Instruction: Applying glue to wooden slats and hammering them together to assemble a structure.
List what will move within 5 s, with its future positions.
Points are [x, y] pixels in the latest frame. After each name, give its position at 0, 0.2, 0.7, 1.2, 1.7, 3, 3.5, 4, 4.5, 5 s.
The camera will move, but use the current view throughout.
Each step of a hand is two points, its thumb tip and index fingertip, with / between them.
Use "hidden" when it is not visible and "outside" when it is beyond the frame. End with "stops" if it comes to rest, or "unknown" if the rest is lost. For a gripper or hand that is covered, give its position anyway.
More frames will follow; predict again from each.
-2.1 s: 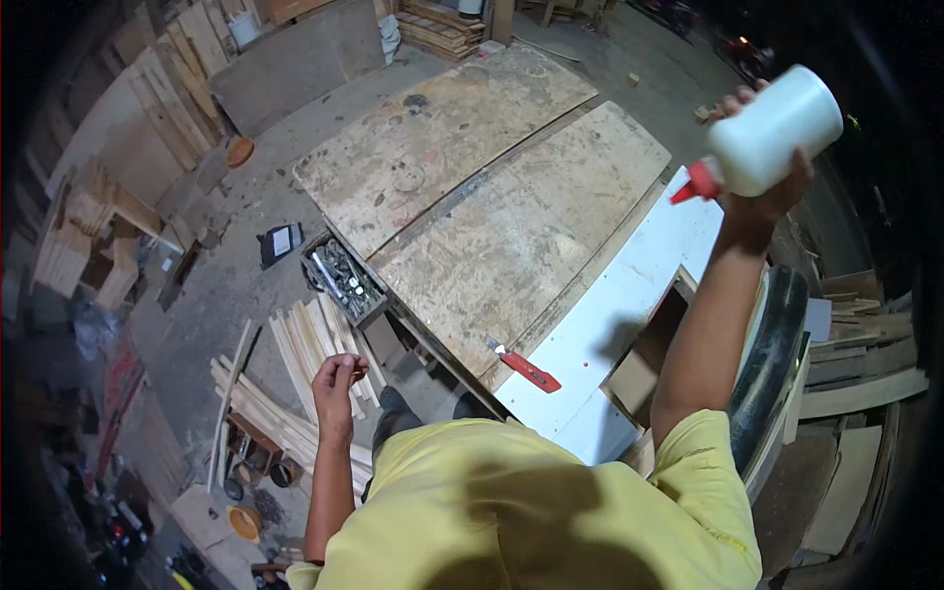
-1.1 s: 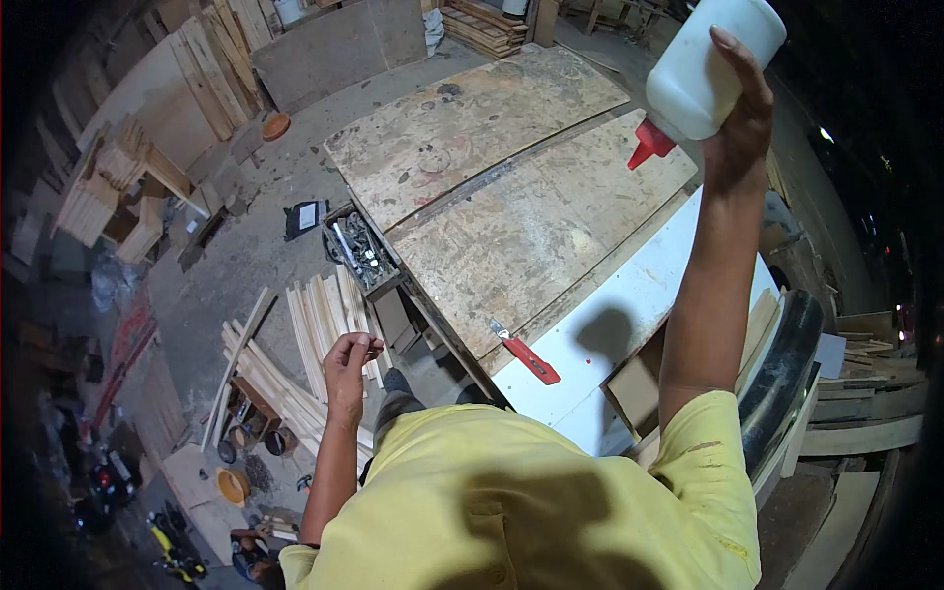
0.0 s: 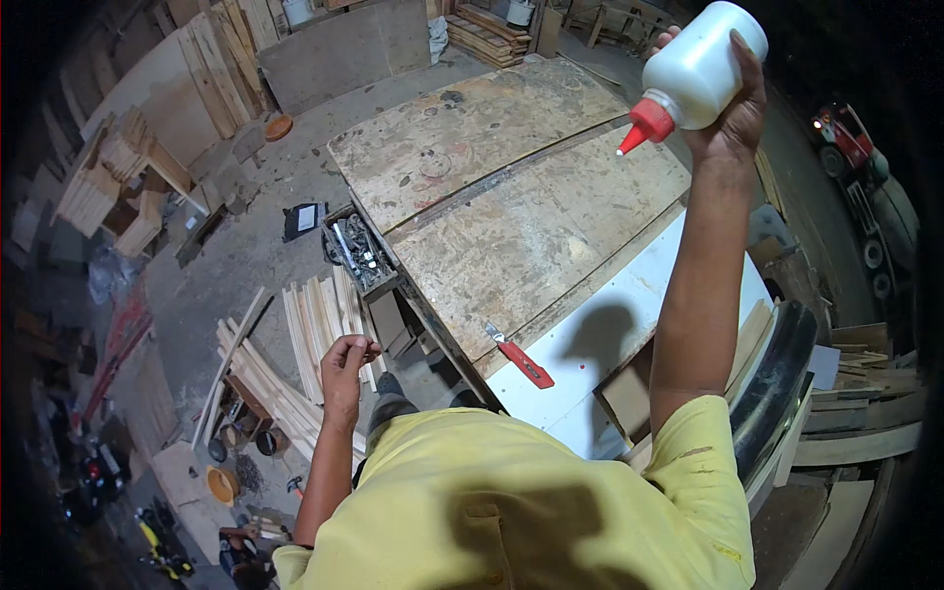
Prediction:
white glue bottle with red nozzle: [699, 71] [702, 71] [681, 65] [676, 71] [684, 74] [475, 175] [172, 213] [216, 174] [155, 181] [101, 203]
left hand: [360, 340]/[369, 343] [365, 339]/[374, 342] [473, 305]/[458, 215] [533, 306]/[503, 180] [522, 306]/[505, 186] [355, 515]/[354, 518] [352, 495]/[357, 497] [237, 446]/[240, 445] [185, 418]/[190, 423] [201, 403]/[209, 410]
right hand: [736, 45]/[697, 24] [746, 48]/[696, 22] [756, 45]/outside [747, 53]/[693, 6] [752, 70]/[709, 16] [470, 162]/[463, 130] [162, 237]/[163, 179] [198, 170]/[214, 148] [143, 183]/[153, 167] [96, 210]/[99, 195]

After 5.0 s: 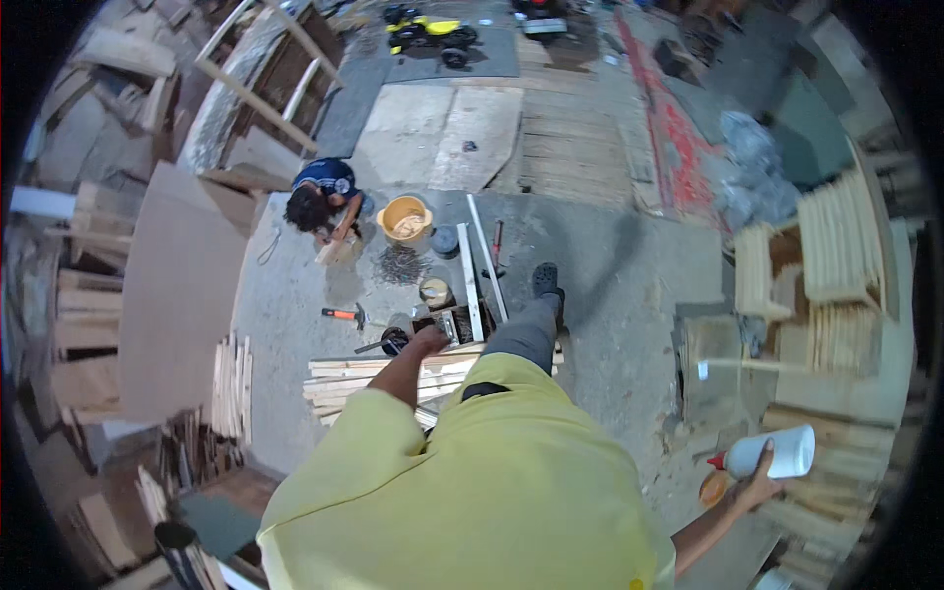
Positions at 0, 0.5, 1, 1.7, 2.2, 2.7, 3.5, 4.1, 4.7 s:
white glue bottle with red nozzle: [769, 454] [736, 132] [522, 66] [456, 180] [455, 200] [458, 186] [471, 229] stops
short grooved wooden slat: [470, 280] [470, 280] [470, 280] [469, 288] [454, 255] [450, 235] [442, 252] stops
left hand: [448, 341]/[439, 340] [506, 187]/[496, 183] [492, 371]/[478, 389] [479, 342]/[492, 367] [458, 263]/[445, 287] [458, 235]/[447, 236] [459, 241]/[444, 242] [475, 224]/[452, 235] [473, 225]/[452, 232]
right hand: [771, 444]/[787, 447] [727, 123]/[744, 115] [516, 74]/[508, 57] [461, 188]/[442, 178] [464, 206]/[442, 200] [466, 194]/[445, 188] [491, 227]/[459, 235] stops

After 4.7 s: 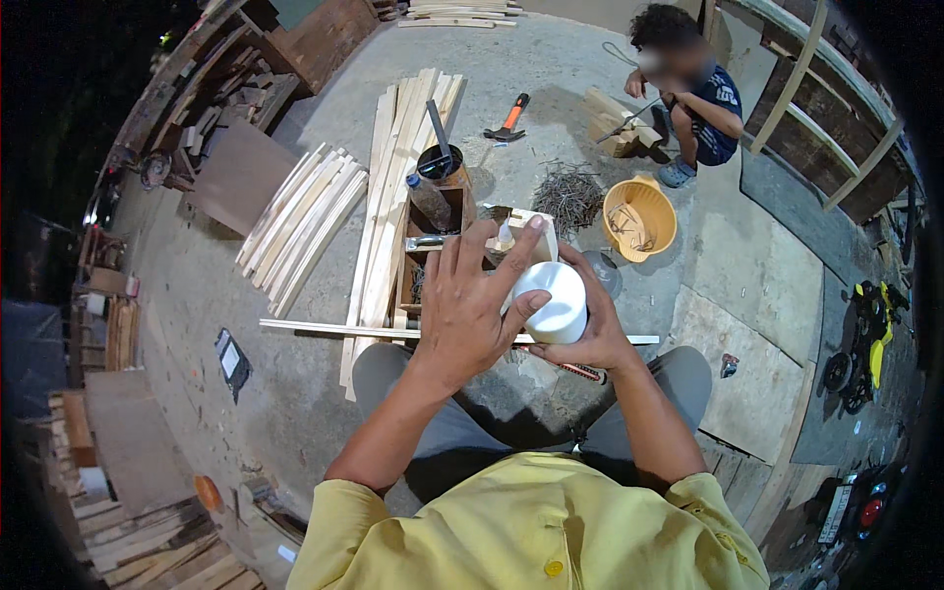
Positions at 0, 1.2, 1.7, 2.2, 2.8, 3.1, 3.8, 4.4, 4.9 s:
white glue bottle with red nozzle: [550, 302] [554, 308] [553, 309] [555, 310] [551, 314] [559, 310] [569, 301] [773, 199] [733, 145]
short grooved wooden slat: [540, 243] [539, 248] [536, 247] [537, 241] [537, 250] [543, 247] [557, 237] [619, 263] [644, 270]
left hand: [546, 295]/[535, 224] [541, 292]/[524, 227] [529, 263]/[513, 207] [576, 327]/[560, 238] [539, 269]/[531, 212] [473, 275]/[483, 195] [534, 307]/[520, 249] [603, 290]/[605, 252] [612, 298]/[617, 260]
right hand: [539, 352]/[542, 266] [540, 360]/[544, 274] [540, 361]/[544, 277] [542, 360]/[548, 272] [541, 366]/[545, 280] [544, 362]/[550, 277] [552, 353]/[563, 266] [800, 231]/[760, 124] [754, 110]/[740, 71]

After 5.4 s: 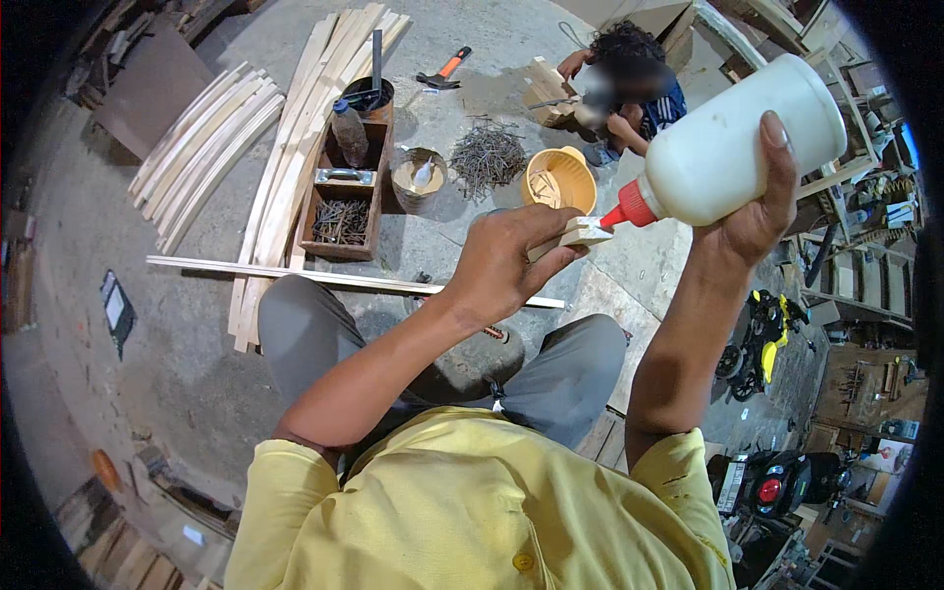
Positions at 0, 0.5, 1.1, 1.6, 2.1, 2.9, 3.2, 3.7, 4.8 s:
white glue bottle with red nozzle: [737, 146] [749, 137] [745, 145] [735, 150] [756, 181] [547, 265] [534, 272] [532, 265] [532, 265]
short grooved wooden slat: [577, 236] [576, 235] [573, 233] [571, 234] [560, 221] [451, 232] [445, 235] [449, 228] [434, 214]
left hand: [570, 257]/[579, 221] [569, 256]/[573, 226] [568, 252]/[572, 224] [572, 254]/[572, 226] [555, 242]/[556, 212] [410, 213]/[396, 194] [416, 221]/[397, 205] [451, 218]/[427, 200] [432, 218]/[406, 209]
right hand: [769, 124]/[758, 94] [744, 131]/[761, 80] [750, 138]/[763, 94] [753, 141]/[747, 93] [718, 193]/[760, 129] [533, 276]/[525, 251] [523, 269]/[517, 261] [493, 274]/[487, 238] [429, 260]/[425, 228]

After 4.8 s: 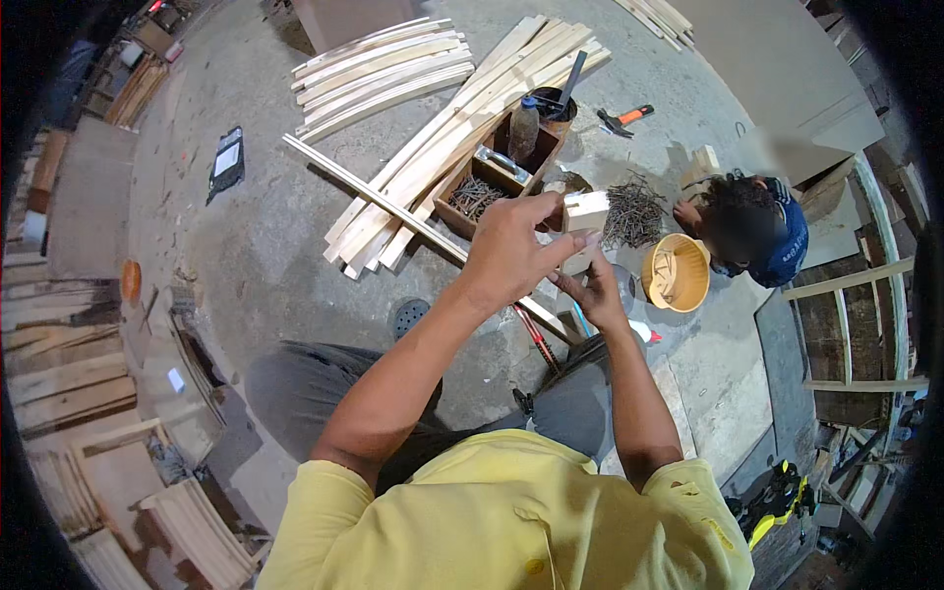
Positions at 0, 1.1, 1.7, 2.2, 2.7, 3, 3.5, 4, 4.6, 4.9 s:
short grooved wooden slat: [580, 236] [525, 174] [645, 314] [650, 368] [644, 373] [643, 360] [656, 325] [691, 188] [790, 159] [668, 158]
long grooved wooden slat: [435, 236] [435, 236] [435, 236] [435, 236] [438, 236] [449, 243] [449, 269] [378, 200] [250, 125] [227, 116]
left hand: [584, 237]/[564, 219] [529, 141]/[509, 139] [460, 198]/[489, 234] [495, 292]/[494, 302] [507, 284]/[506, 291] [513, 280]/[507, 283] [494, 288]/[492, 284] [405, 213]/[406, 203] [279, 95]/[273, 95] [260, 68]/[259, 54]
right hand: [551, 274]/[562, 245] [554, 235]/[561, 193] [595, 283]/[599, 262] [586, 339]/[594, 326] [585, 347]/[593, 330] [606, 338]/[612, 321] [639, 317]/[643, 298] [701, 230]/[704, 201] [744, 203]/[786, 156] [608, 211]/[643, 159]

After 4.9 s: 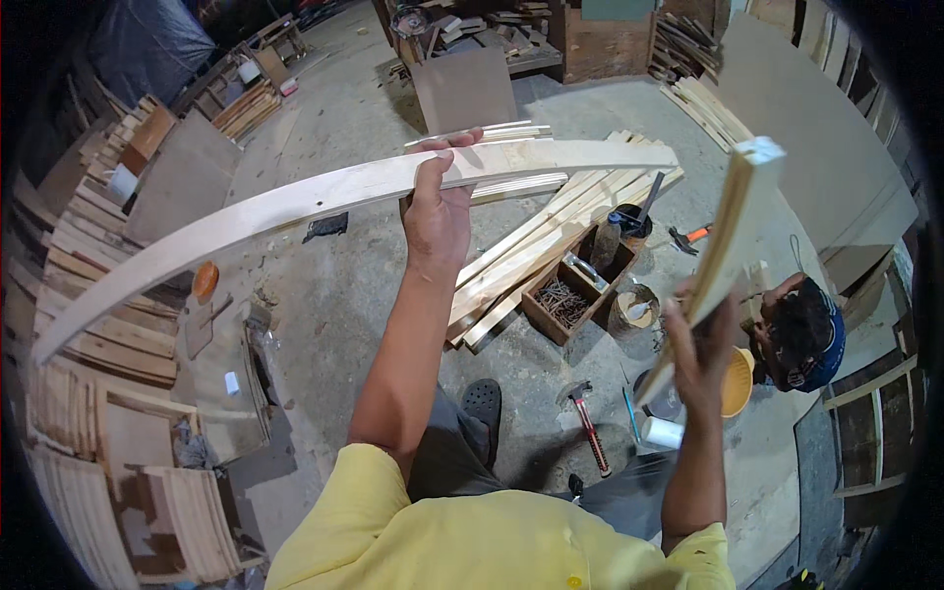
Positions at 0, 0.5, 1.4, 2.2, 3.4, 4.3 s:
short grooved wooden slat: [714, 273] [617, 281] [619, 336] [610, 377] [600, 398] [599, 389]
long grooved wooden slat: [391, 178] [454, 132] [393, 113] [467, 122] [453, 127] [415, 138]
left hand: [445, 156]/[445, 144] [477, 113]/[496, 92] [287, 76]/[399, 60] [417, 96]/[520, 138] [404, 137]/[517, 153] [381, 159]/[502, 142]
right hand: [669, 311]/[697, 273] [580, 291]/[624, 240] [599, 296]/[590, 208] [572, 299]/[552, 237] [551, 298]/[529, 243] [547, 288]/[528, 233]

